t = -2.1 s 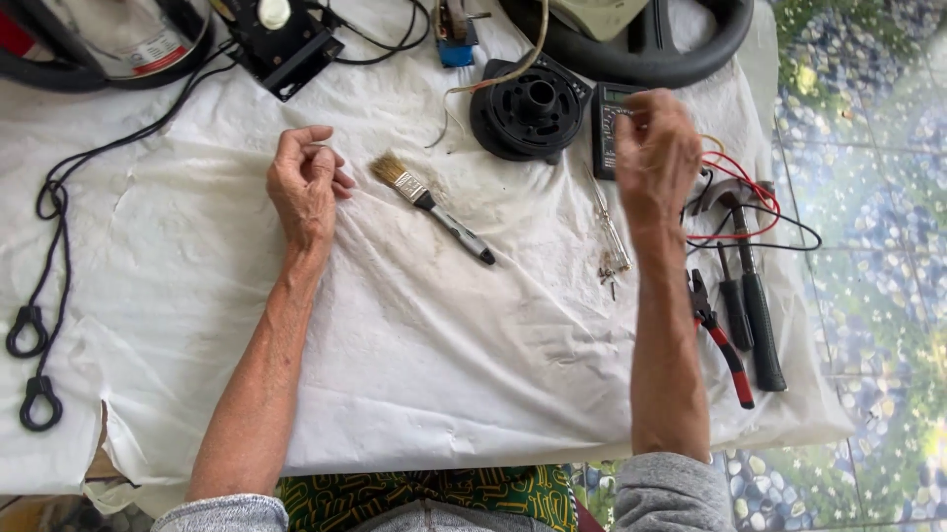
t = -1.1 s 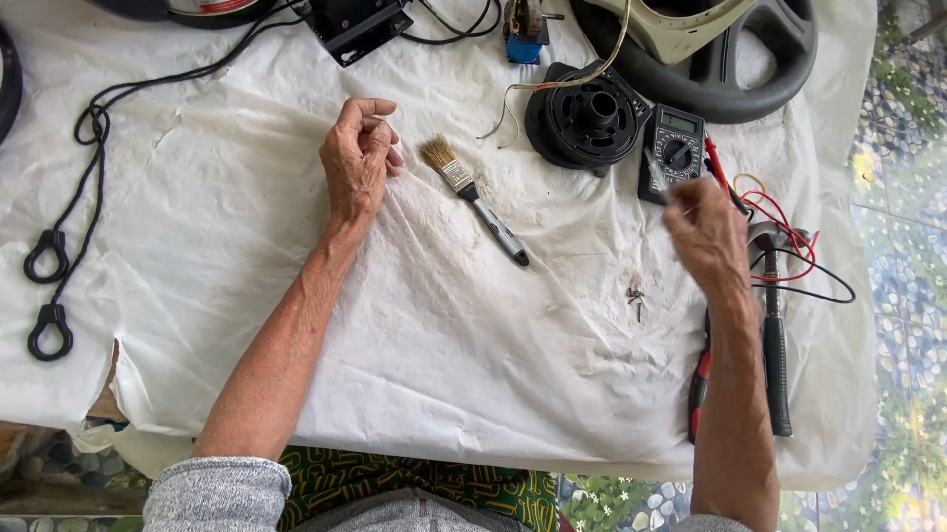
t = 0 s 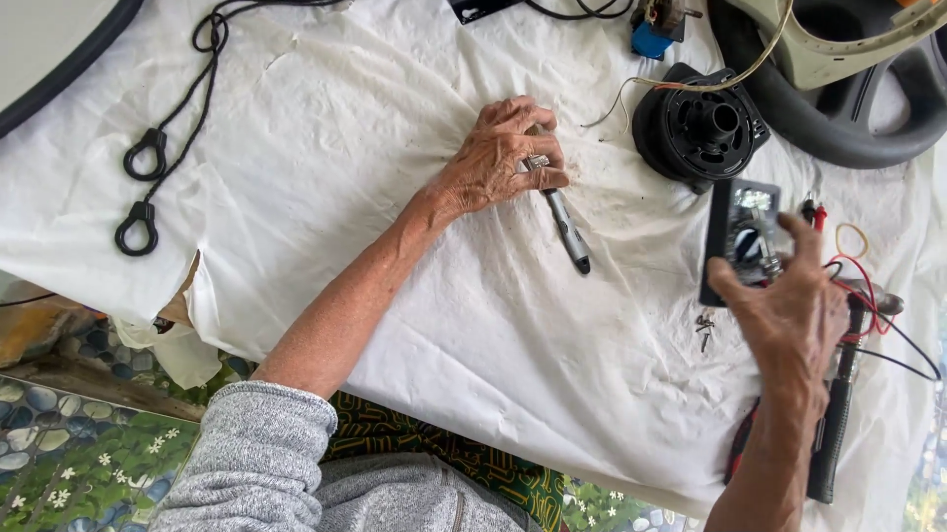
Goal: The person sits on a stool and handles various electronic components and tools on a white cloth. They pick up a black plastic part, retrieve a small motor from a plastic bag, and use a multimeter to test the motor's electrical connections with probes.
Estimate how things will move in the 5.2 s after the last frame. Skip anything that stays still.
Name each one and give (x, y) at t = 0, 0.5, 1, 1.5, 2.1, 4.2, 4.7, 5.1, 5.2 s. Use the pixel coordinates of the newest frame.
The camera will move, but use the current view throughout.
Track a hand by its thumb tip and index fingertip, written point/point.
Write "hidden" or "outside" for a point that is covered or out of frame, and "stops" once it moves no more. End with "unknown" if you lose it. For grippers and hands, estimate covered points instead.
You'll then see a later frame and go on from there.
small paintbrush: (556, 207) (557, 194) (796, 162) (771, 188) stops
clear tester screwdriver: (771, 254) (584, 238) (814, 200) (581, 184) (591, 178) (603, 172) (593, 178) (594, 184) (601, 185)
black digital multimeter: (743, 242) (695, 269) stops
small motor with blue coil: (658, 25) (658, 25) (658, 25) (658, 25) (658, 25) (658, 25) (623, 89) (583, 159) (570, 181)
left hand: (568, 186)/(554, 176) (545, 116)/(552, 102) (537, 141)/(542, 108) (530, 186)/(542, 150) outside outside unknown
right hand: (722, 260)/(785, 219) (577, 243)/(595, 222) (786, 215)/(795, 215) (569, 188)/(570, 184) (580, 188)/(572, 183) (619, 184)/(611, 173) (609, 187)/(600, 176) (599, 186)/(602, 176) (607, 192)/(607, 180)

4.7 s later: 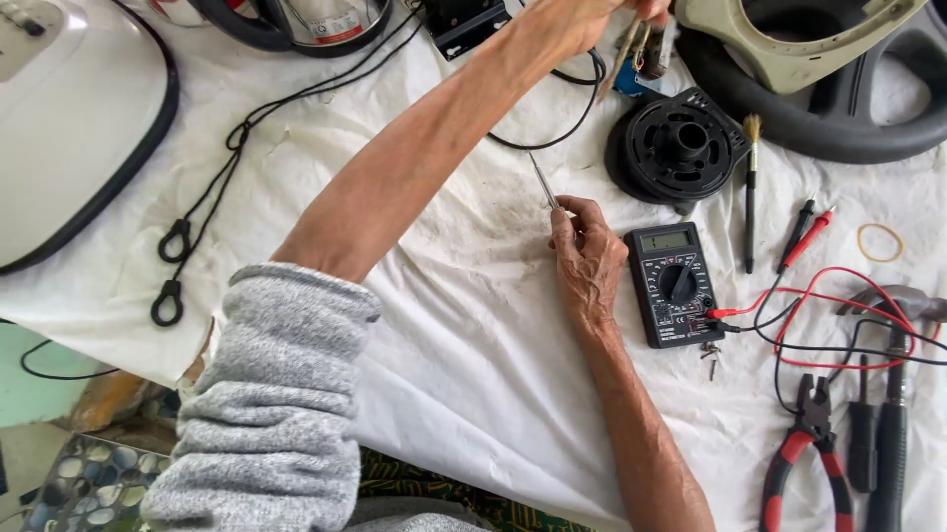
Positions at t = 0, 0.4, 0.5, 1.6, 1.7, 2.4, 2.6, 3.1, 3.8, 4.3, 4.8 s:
clear tester screwdriver: (553, 204) (556, 211) (563, 210) (592, 191) (590, 189) (577, 195) (575, 195) stops
small motor with blue coil: (566, 118) (517, 190) (503, 212) (478, 253) (478, 253) (478, 253) (478, 253) (479, 253) (502, 264) (477, 256) (483, 261)
black power cord with plug: (555, 126) (555, 126) (555, 126) (567, 101) (566, 99) (555, 89) stops
right hand: (561, 211)/(556, 202) (555, 211)/(558, 201) (564, 216)/(565, 204) (590, 208)/(593, 183) (590, 208)/(593, 183) (579, 209)/(579, 188) (580, 214)/(578, 192) (576, 207)/(577, 191) stops

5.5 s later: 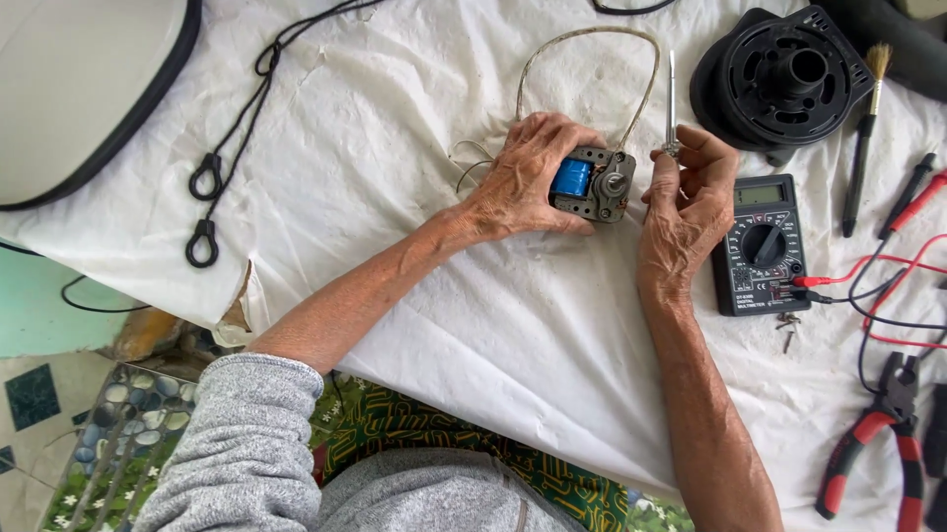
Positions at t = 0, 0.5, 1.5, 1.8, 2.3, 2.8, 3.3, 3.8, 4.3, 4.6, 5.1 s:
clear tester screwdriver: (670, 133) (754, 121) outside (896, 230) (772, 234) (747, 251) (788, 345) (701, 350) (672, 352) stops
black digital multimeter: (761, 244) (761, 244) (761, 244) (761, 244) (740, 233) (674, 216) stops
small motor with blue coil: (592, 182) (578, 182) (571, 181) (577, 180) (575, 182) (576, 173) (571, 175) (565, 158) (551, 157) (555, 158) (570, 157)
left hand: (594, 236)/(604, 139) (581, 234)/(587, 147) (574, 239)/(584, 147) (581, 234)/(588, 147) (582, 227)/(586, 149) (583, 217)/(577, 139) (580, 220)/(574, 140) (580, 202)/(573, 120) (567, 175)/(576, 111) (562, 171)/(577, 112) (565, 162)/(579, 116)
right hand: (671, 150)/(689, 130) (756, 145)/(840, 95) outside (837, 211)/(860, 187) (700, 259)/(783, 191) (708, 246)/(734, 225) (767, 338)/(778, 334) (679, 353)/(680, 311) (685, 284)/(712, 238) (759, 248)/(760, 216) (719, 267)/(732, 248)

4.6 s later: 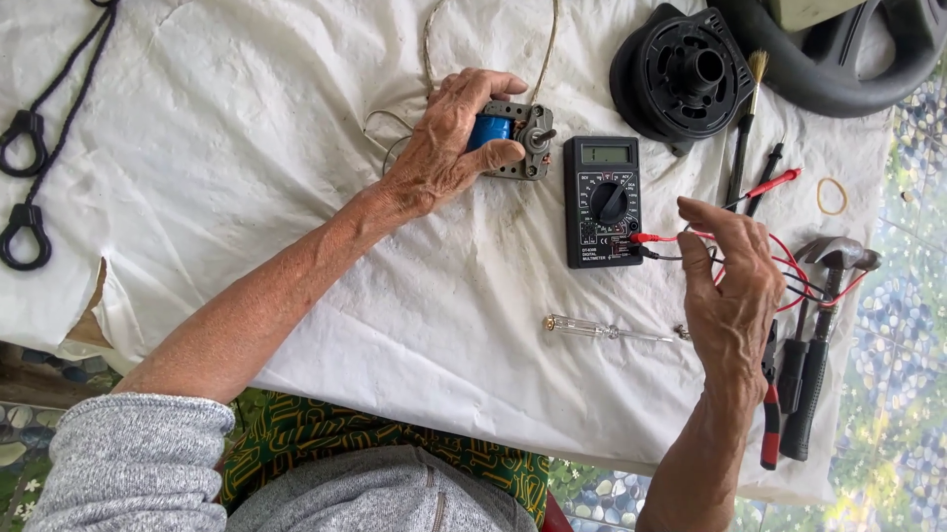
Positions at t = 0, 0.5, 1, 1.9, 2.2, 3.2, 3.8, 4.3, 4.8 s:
small motor with blue coil: (511, 140) (526, 141) (544, 140) (553, 140) (547, 141) (562, 150) stops
red test probe: (771, 183) (771, 183) (771, 183) (793, 155) (807, 148) (477, 121) (598, 184) (595, 203) (579, 218)
left hand: (514, 154)/(520, 90) (518, 145)/(522, 94) (525, 144)/(525, 95) (531, 145)/(530, 97) (530, 143)/(528, 97) (490, 108)/(487, 105) (630, 186)/(636, 167) (624, 189)/(620, 189) (615, 199)/(604, 210)
right hand: (684, 232)/(686, 202) (650, 250)/(661, 232) (853, 232)/(868, 225) (781, 183)/(787, 179) (798, 170)/(805, 168) (713, 237)/(719, 244) (879, 273)/(867, 265) (793, 232)/(796, 235) (774, 182)/(777, 178)

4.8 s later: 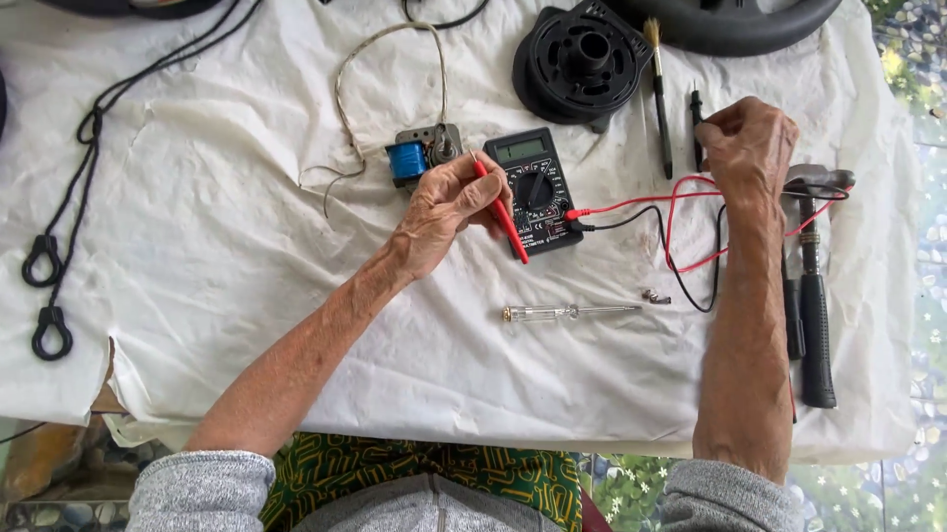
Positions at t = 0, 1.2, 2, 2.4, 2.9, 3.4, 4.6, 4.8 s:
red test probe: (500, 208) (431, 190) (426, 182) (423, 175) (426, 179) (423, 176) (425, 176) (415, 171)
black test probe: (697, 129) (460, 143) (460, 142) (461, 143) (461, 144) (458, 142) (464, 145) (449, 133)
black multimeter lead wire: (673, 266) (690, 220) (694, 212) (705, 216) stops
left hand: (499, 179)/(501, 193) (437, 129)/(454, 133) (441, 128)/(453, 130) (450, 134)/(457, 135) (444, 130)/(454, 133) (439, 126)/(451, 129) (453, 131)/(462, 130) (436, 121)/(448, 120)
right hand: (707, 130)/(709, 125) (532, 189)/(541, 175) (531, 191)/(539, 176) (542, 183)/(545, 173) (536, 184)/(540, 174) (530, 192)/(531, 181) (521, 211)/(539, 139) (540, 199)/(546, 175)

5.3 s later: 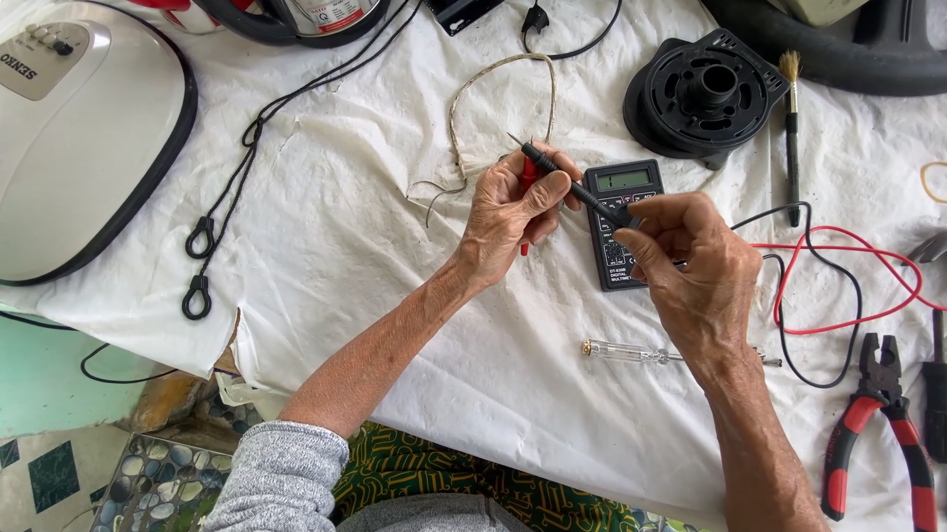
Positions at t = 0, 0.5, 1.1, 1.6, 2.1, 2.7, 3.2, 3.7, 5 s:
red test probe: (527, 201) (542, 220) (566, 223) (558, 212) (609, 230) (644, 199) (678, 196) (676, 205) (676, 205)
black test probe: (570, 183) (575, 186) (569, 183) (558, 178) (554, 176) (594, 208) (586, 215) (586, 211) (540, 204)
black multimeter lead wire: (826, 263) (799, 260) (797, 270) (631, 313) (631, 313) (631, 313) (631, 313) (631, 313) (688, 260)
left hand: (566, 172)/(574, 171) (574, 180)/(591, 180) (571, 179)/(596, 186) (556, 176)/(579, 183) (552, 172)/(577, 178) (606, 221)/(615, 215) (595, 214)/(606, 215) (592, 205)/(602, 206) (536, 195)/(553, 197)
right hand: (622, 227)/(638, 209) (607, 225)/(624, 211) (591, 227)/(618, 209) (580, 250)/(590, 241) (636, 269)/(639, 265) (666, 237)/(668, 233) (698, 218)/(702, 212) (776, 210)/(771, 209) (567, 296)/(572, 286)

